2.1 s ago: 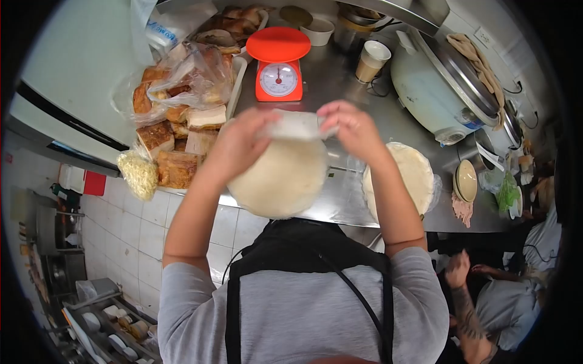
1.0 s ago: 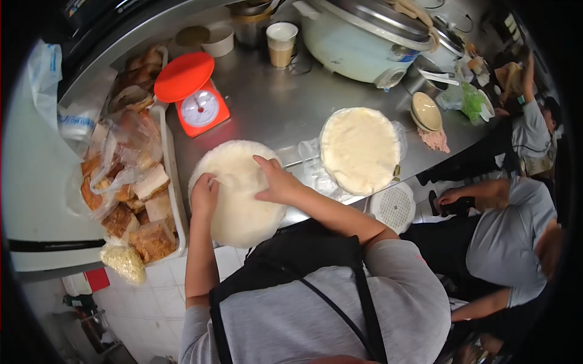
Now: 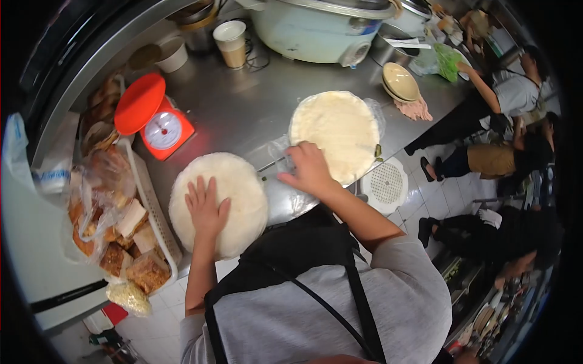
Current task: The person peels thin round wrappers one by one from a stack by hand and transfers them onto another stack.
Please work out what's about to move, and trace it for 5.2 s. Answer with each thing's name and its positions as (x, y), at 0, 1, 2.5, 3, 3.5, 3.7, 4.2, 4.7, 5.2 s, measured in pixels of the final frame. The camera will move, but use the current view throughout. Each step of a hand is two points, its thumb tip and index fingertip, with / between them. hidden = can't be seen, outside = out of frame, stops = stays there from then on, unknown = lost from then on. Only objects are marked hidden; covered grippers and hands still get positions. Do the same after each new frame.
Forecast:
thin round wrapper: (335, 135) (345, 127) (360, 122) (424, 83) (331, 131) (225, 143) (212, 210) (218, 204) (218, 204)
left hand: (227, 201)/(212, 179) (318, 146)/(314, 151) (301, 157)/(294, 160) (306, 157)/(295, 159) (294, 157)/(282, 132) (186, 188)/(182, 185) (215, 250)/(214, 246) (242, 208)/(240, 202) (297, 156)/(291, 156)
right hand: (286, 169)/(289, 152) (332, 155)/(326, 156) (376, 97)/(377, 97) (426, 52)/(426, 52) (328, 89)/(324, 77) (235, 103)/(232, 95) (260, 212)/(253, 214) (320, 167)/(323, 165) (328, 158)/(326, 158)

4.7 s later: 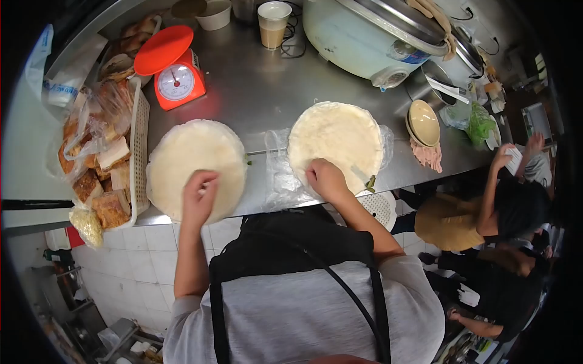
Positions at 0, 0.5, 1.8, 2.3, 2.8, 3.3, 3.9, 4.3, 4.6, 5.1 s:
left hand: (216, 183)/(216, 177) (290, 154)/(285, 152) (311, 134)/(307, 138) (307, 135)/(306, 136) (308, 128)/(303, 135) (305, 139)/(294, 137) (295, 144)/(288, 141) (338, 129)/(330, 122) (331, 121)/(324, 124) (316, 114)/(310, 118)
right hand: (308, 174)/(312, 172) (320, 167)/(318, 167) (316, 145)/(317, 150) (315, 130)/(316, 140) (311, 128)/(308, 135) (314, 127)/(317, 136) (340, 141)/(345, 145) (336, 146)/(343, 149) (330, 145)/(333, 148) (327, 130)/(324, 130)

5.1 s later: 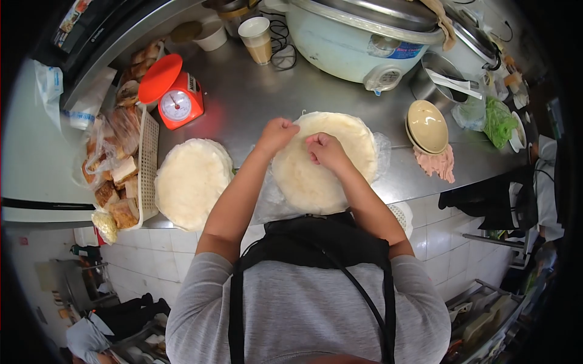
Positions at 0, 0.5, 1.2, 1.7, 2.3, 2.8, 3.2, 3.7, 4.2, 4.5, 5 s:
thin round wrapper: (317, 162) (317, 162) (318, 161) (325, 166) (321, 162) (363, 182) (425, 216) (335, 172) (320, 165) (327, 163) (329, 165)
left hand: (296, 128)/(293, 132) (298, 136)/(300, 138) (288, 132)/(286, 134) (337, 134)/(334, 129) (311, 114)/(305, 114) (306, 120)/(301, 118) (306, 120)/(300, 119) (309, 145)/(312, 142) (292, 167)/(295, 158) (294, 167)/(298, 157) (300, 170)/(307, 152)
right hand: (308, 143)/(307, 144) (301, 139)/(301, 142) (343, 160)/(345, 162) (343, 152)/(344, 156) (354, 141)/(356, 146) (404, 188)/(404, 191) (474, 222)/(469, 226) (342, 147)/(342, 152) (331, 132)/(327, 127) (386, 170)/(384, 175) (363, 186)/(369, 183)

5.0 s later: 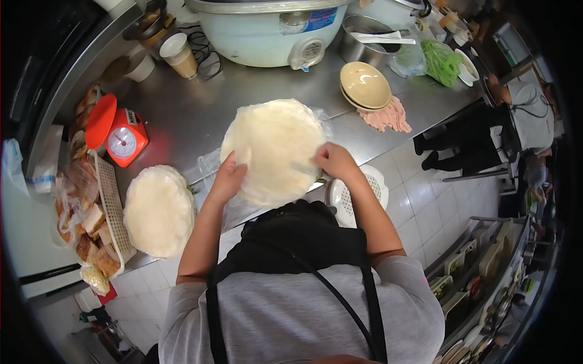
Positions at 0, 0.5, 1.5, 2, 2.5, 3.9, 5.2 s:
thin round wrapper: (274, 152) (269, 154) (268, 161) (268, 162) (273, 156) (271, 164) (268, 174)
left hand: (246, 166)/(249, 147) (239, 169)/(243, 150) (228, 174)/(231, 176) (239, 191)/(238, 194) (305, 199)/(304, 180) (278, 211)/(284, 212) (286, 165)/(288, 166)
right hand: (315, 162)/(320, 158) (292, 131)/(297, 120) (301, 143)/(302, 140) (295, 152)/(295, 151) (327, 157)/(328, 159) (316, 159)/(315, 165) (300, 172)/(300, 170)

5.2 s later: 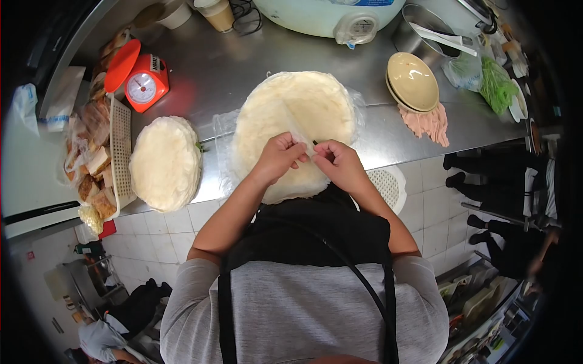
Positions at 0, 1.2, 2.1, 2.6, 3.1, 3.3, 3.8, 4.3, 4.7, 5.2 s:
thin round wrapper: (282, 150) (283, 158) (291, 125) (267, 130) (217, 119) (195, 122) (108, 179) (102, 184) (149, 171) (160, 166)
thin round wrapper: (301, 150) (297, 155) (312, 127) (304, 126) (302, 100) (305, 97) (276, 126) stops
left hand: (304, 146)/(306, 146) (284, 141)/(279, 143) (276, 92)/(278, 95) (236, 94)/(237, 97) (172, 104)/(176, 107) (144, 117)/(149, 118) (100, 151)/(103, 153) (89, 165)/(89, 162) (152, 203)/(154, 201) (159, 168)/(146, 152)
right hand: (318, 156)/(319, 154) (299, 129)/(298, 123) (334, 111)/(341, 107) (309, 79)/(317, 78) (344, 71)/(346, 72) (358, 79)/(356, 76) (188, 130)/(185, 85) (99, 137)/(101, 132) (178, 185)/(173, 184) (161, 163)/(159, 138)

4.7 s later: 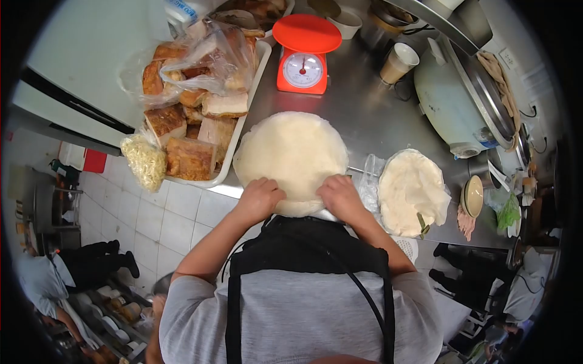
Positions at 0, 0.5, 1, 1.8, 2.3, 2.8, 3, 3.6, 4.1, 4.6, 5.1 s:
thin round wrapper: (413, 191) (413, 191) (421, 198) (449, 170) (337, 183) (296, 164) (291, 163) (298, 163) stops
left hand: (278, 199)/(281, 197) (293, 163)/(288, 138) (305, 151)/(301, 136) (434, 153)/(430, 148) (305, 154)/(301, 152) (268, 134)/(260, 133) (286, 153)/(286, 140) (302, 147)/(304, 128) (395, 213)/(406, 200) (413, 223)/(410, 222) (423, 229)/(425, 223)
right hand: (325, 197)/(322, 193) (299, 161)/(310, 135) (411, 181)/(421, 169) (476, 163)/(469, 161) (381, 150)/(373, 149) (321, 129)/(325, 125) (308, 142)/(315, 125) (320, 170)/(324, 144) (421, 221)/(425, 219) (432, 230)/(428, 234) (426, 228)/(422, 230)

